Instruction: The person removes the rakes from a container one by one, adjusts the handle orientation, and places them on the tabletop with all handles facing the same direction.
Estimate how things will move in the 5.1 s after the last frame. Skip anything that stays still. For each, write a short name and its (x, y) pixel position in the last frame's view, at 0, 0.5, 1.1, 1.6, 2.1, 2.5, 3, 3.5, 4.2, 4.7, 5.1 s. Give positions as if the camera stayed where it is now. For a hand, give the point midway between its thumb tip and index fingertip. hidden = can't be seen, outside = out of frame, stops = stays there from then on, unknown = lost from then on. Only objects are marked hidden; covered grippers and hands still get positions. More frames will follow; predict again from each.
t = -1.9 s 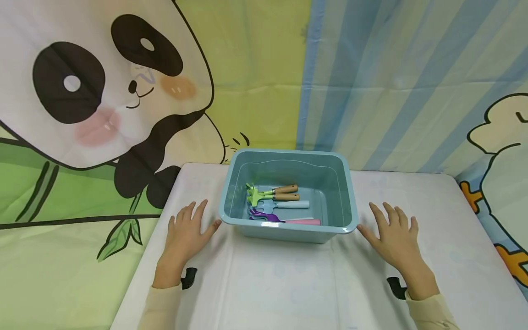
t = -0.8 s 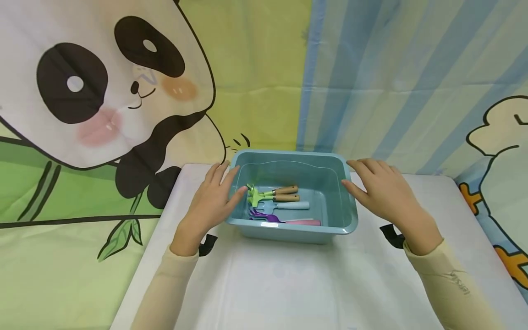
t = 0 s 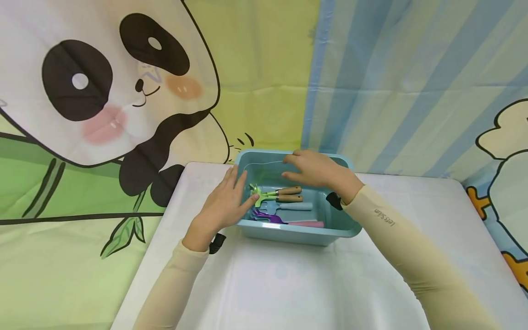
green rake with wooden handle: (276, 192) (276, 192) (276, 192) (277, 195) (278, 196) (281, 195) (285, 188) (287, 183) (292, 176) (313, 168) (353, 166)
right hand: (281, 172) (275, 184) (276, 191) (278, 195) (283, 201) (279, 197) (282, 189) (283, 185) (291, 180) (314, 175) (352, 174)

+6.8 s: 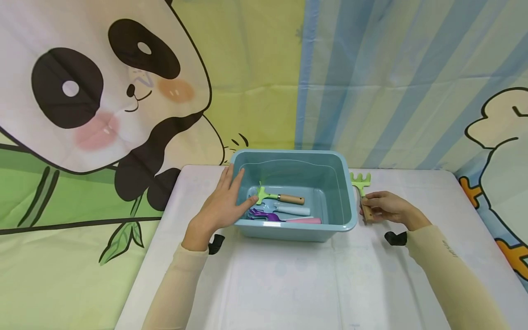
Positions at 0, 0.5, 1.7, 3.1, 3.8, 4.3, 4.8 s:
right hand: (362, 201) (363, 202) (364, 186) (274, 185) (277, 197) stops

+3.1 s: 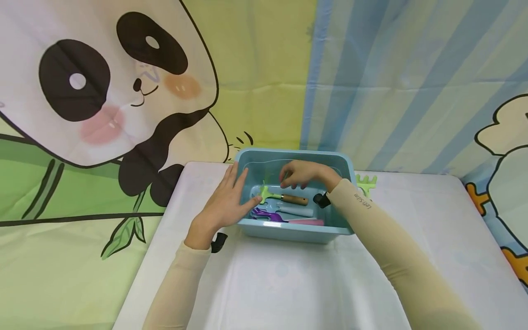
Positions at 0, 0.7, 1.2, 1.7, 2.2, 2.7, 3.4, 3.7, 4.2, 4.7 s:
green rake with wooden handle: (281, 197) (281, 197) (282, 197) (282, 198) (285, 196) (284, 190) (298, 170) (316, 164) (357, 164) (389, 177)
right hand: (279, 185) (281, 197) (283, 200) (281, 199) (284, 198) (284, 193) (298, 174) (316, 169) (356, 171) (386, 182)

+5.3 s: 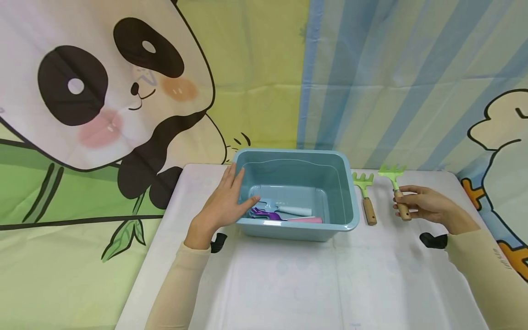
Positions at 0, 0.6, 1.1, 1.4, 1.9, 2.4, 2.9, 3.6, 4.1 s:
green rake with wooden handle: (397, 190) (392, 194) (390, 194) (389, 195) (389, 196) (387, 196) (384, 191) stops
right hand: (395, 194) (391, 200) (388, 201) (388, 201) (390, 203) (391, 203) (385, 193) (346, 163) (289, 175)

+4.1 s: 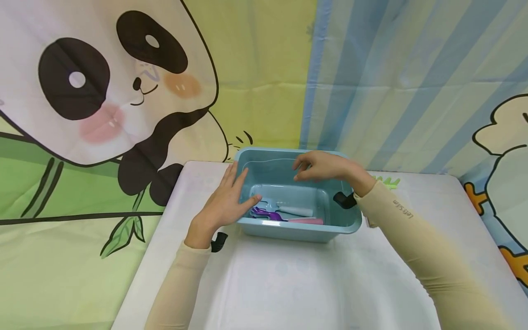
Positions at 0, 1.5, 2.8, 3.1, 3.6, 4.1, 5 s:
light blue plastic rake: (285, 209) (285, 208) (286, 204) (287, 199) (292, 187) (302, 178) (360, 170)
right hand: (292, 175) (282, 211) (284, 207) (284, 202) (288, 189) (298, 179) (357, 172)

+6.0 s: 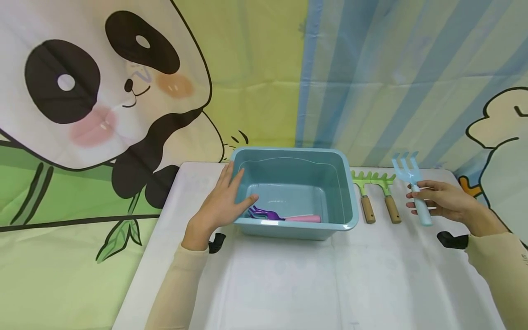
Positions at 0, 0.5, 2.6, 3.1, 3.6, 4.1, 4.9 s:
light blue plastic rake: (415, 189) (421, 199) hidden (414, 205) stops
right hand: (410, 191) (418, 203) unknown

